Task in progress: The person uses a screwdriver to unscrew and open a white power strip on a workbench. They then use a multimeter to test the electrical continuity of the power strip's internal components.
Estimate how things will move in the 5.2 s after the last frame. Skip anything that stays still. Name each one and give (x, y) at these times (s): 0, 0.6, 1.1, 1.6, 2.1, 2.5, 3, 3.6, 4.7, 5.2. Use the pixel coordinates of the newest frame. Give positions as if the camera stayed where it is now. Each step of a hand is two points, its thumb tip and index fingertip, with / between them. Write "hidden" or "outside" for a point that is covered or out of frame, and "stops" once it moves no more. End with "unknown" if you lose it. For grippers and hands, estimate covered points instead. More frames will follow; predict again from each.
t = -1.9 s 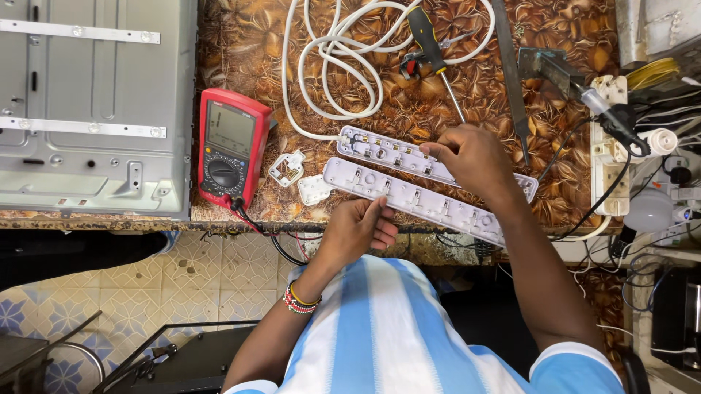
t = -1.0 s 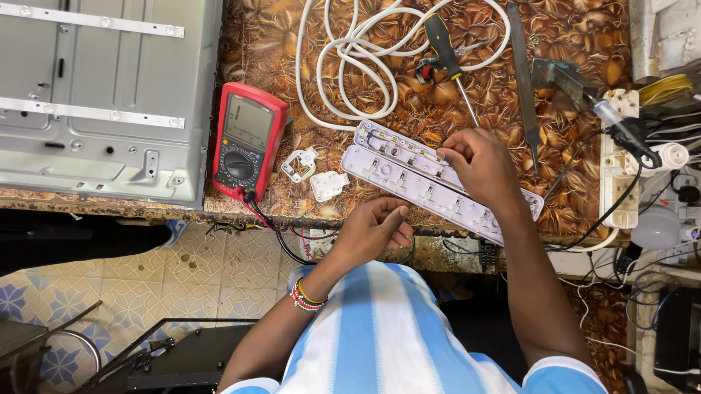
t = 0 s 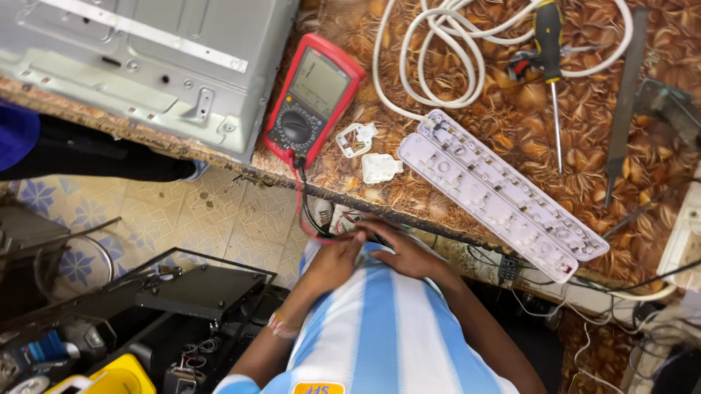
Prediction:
red multimeter probe: hidden (411, 282) (456, 282) (693, 350) (417, 272) (292, 204) (364, 238) (407, 198) (499, 142) (463, 212)
black multimeter probe: hidden hidden hidden (677, 346) (442, 303) (587, 238) (519, 94) (552, 117) (610, 156) (545, 214)
yellow and black screwdriver: (550, 57) (550, 57) (550, 57) (550, 57) (550, 57) (550, 57) (550, 57) (569, 61) (638, 114) (620, 122)
opened plug with white cord: (520, 66) (520, 66) (520, 66) (520, 66) (520, 66) (520, 66) (520, 65) (531, 92) (528, 98) (499, 177)
left hand: (361, 235)/(354, 263) (329, 258)/(331, 228) (74, 321)/(135, 324) (274, 284)/(278, 291) (416, 259)/(401, 257) (317, 198)/(345, 186) (394, 228)/(410, 210) (451, 177)/(468, 169) (512, 126)/(531, 112) (498, 196)/(496, 204)
right hand: (369, 252)/(358, 224) (410, 286)/(394, 276) (466, 305)/(456, 304) outside/(697, 333) (416, 306)/(406, 240) (606, 247)/(555, 197) (515, 82)/(530, 49) (527, 109)/(540, 88) (607, 162)/(631, 139) (549, 177)/(498, 168)

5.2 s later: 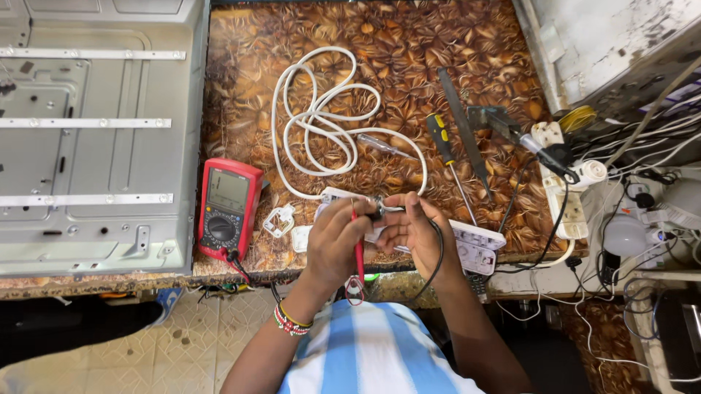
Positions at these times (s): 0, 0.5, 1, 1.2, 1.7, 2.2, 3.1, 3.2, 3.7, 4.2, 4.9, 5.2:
red multimeter probe: (358, 243) (318, 284) (330, 273) (334, 268) (333, 264) (333, 264) (357, 223) (358, 222) (364, 223) (365, 224) (360, 215) (355, 216)
black multimeter probe: (429, 222) (412, 236) (415, 241) (415, 243) (421, 244) (422, 240) (447, 202) (446, 200) (387, 188) (356, 170) stops
opened plug with white cord: (377, 208) (371, 250) (375, 251) (377, 254) (376, 252) (377, 252) (388, 206) (388, 206) (387, 212) (388, 211) stops
left hand: (379, 222)/(375, 228) (335, 272)/(344, 242) (369, 265)/(365, 253) (373, 260)/(371, 250) (371, 254)/(370, 248) (370, 253)/(370, 248) (387, 210)/(386, 207) stops
right hand: (412, 195)/(386, 202) (384, 245)/(390, 235) (389, 249)/(397, 241) (388, 249)/(396, 242) (387, 248)/(399, 241) (387, 247)/(398, 240) (424, 209)/(423, 202) (421, 208)/(422, 200) (370, 190)/(376, 177) (342, 173)/(348, 178) stops

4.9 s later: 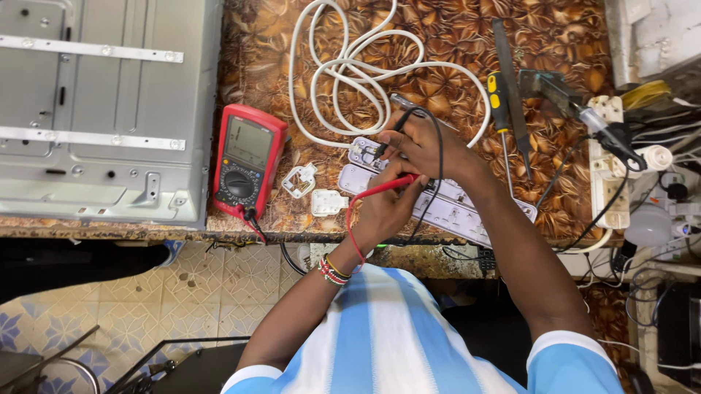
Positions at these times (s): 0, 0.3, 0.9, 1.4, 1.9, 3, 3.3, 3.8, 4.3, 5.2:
red multimeter probe: (389, 185) (384, 185) (384, 183) (388, 183) (387, 183) (381, 182) (377, 183) (380, 182) (385, 182) (395, 208)
black multimeter probe: (394, 132) (393, 132) (395, 131) (397, 128) (396, 129) (447, 178) (451, 212) (448, 218) (456, 207) (394, 138)
opened plug with white cord: (427, 184) (429, 184) (430, 184) (433, 185) (433, 184) (425, 178) (418, 179) (427, 177) (430, 178) (435, 196)
left hand: (424, 178)/(420, 178) (422, 177)/(420, 177) (425, 177)/(422, 175) (428, 177)/(423, 177) (427, 177)/(423, 177) (419, 173)/(419, 169) (415, 172)/(414, 167) (420, 171)/(418, 168) (422, 174)/(420, 170) (431, 199)/(432, 198)
right hand: (381, 136)/(385, 141) (380, 136)/(385, 140) (382, 133)/(387, 140) (384, 134)/(385, 138) (383, 134)/(383, 136) (446, 176)/(449, 169) (449, 210)/(456, 205) (444, 213)/(451, 210) (449, 204)/(455, 191) (377, 147)/(375, 145)

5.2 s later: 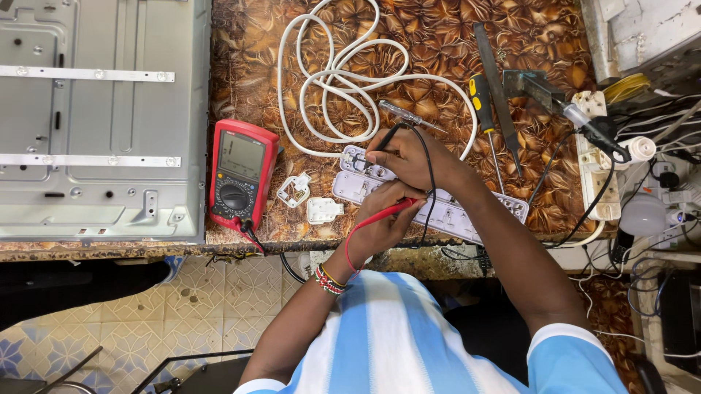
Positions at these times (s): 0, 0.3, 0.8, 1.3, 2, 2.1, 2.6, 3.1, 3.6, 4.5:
red multimeter probe: (387, 212) (386, 209) (374, 195) (373, 197) (373, 195) (373, 195) (372, 197) (378, 207) (363, 241) (362, 245)
black multimeter probe: (382, 143) (383, 143) (386, 139) (386, 139) (385, 140) (385, 139) (458, 142) (459, 227) (443, 242) (446, 238)
opened plug with white cord: (425, 198) (427, 196) (420, 195) (421, 195) (421, 195) (421, 195) (422, 193) (430, 205) (410, 232) (410, 233)
left hand: (422, 201)/(422, 200) (423, 201)/(423, 198) (410, 191)/(410, 188) (410, 191)/(410, 189) (411, 189)/(411, 184) (411, 188)/(411, 185) (410, 189)/(411, 185) (422, 201)/(419, 194) (400, 236)/(397, 226) (400, 240)/(399, 227)
right hand: (366, 153)/(365, 152) (365, 152)/(364, 153) (369, 153)/(369, 154) (370, 152)/(369, 154) (370, 152)/(370, 154) (370, 153)/(369, 155) (436, 139)/(422, 131) (418, 218)/(455, 197) (403, 247)/(428, 224) (406, 250)/(426, 229)

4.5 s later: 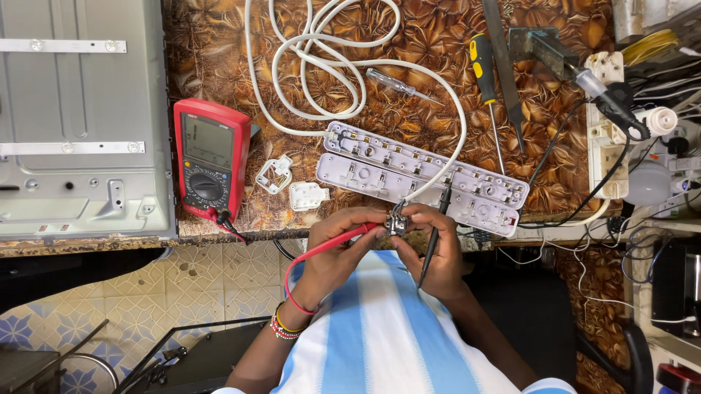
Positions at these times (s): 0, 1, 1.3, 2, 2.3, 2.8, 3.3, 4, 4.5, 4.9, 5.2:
black multimeter probe: (436, 227) (458, 210) (449, 183) (393, 132) (379, 129) (374, 129) (373, 128) (374, 130) (445, 186) (421, 232) (416, 231)
opened plug with white cord: (396, 222) (390, 233) (389, 235) (387, 234) (385, 233) (383, 232) (382, 233) (381, 232) (380, 229) (385, 227) (386, 228)
right hand: (393, 239)/(414, 216) (453, 240)/(440, 196) (462, 199)/(444, 159) (372, 132)/(364, 129) (364, 128)/(357, 131) (361, 129)/(357, 130) (363, 129)/(357, 131) (359, 130)/(355, 130) (428, 194)/(416, 177) (381, 246)/(402, 215) (376, 242)/(397, 214)

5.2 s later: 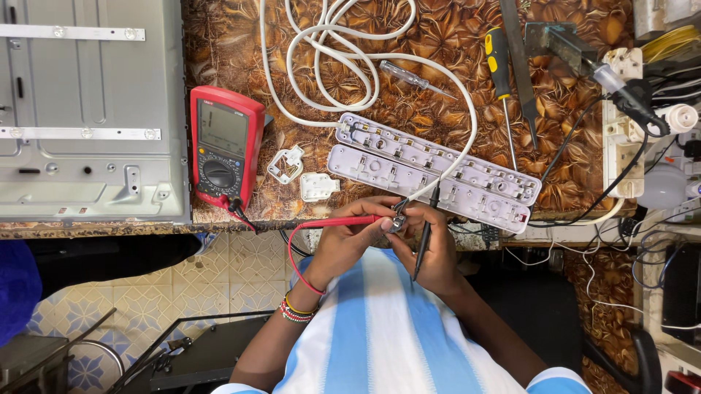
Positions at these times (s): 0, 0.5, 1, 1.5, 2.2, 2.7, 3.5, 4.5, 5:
black multimeter probe: (427, 224) (432, 224) (419, 130) (381, 113) (370, 122) stops
right hand: (387, 234)/(409, 206) (394, 241)/(411, 203) (396, 131)/(392, 114) (365, 117)/(362, 115) (363, 126)/(362, 120) stops

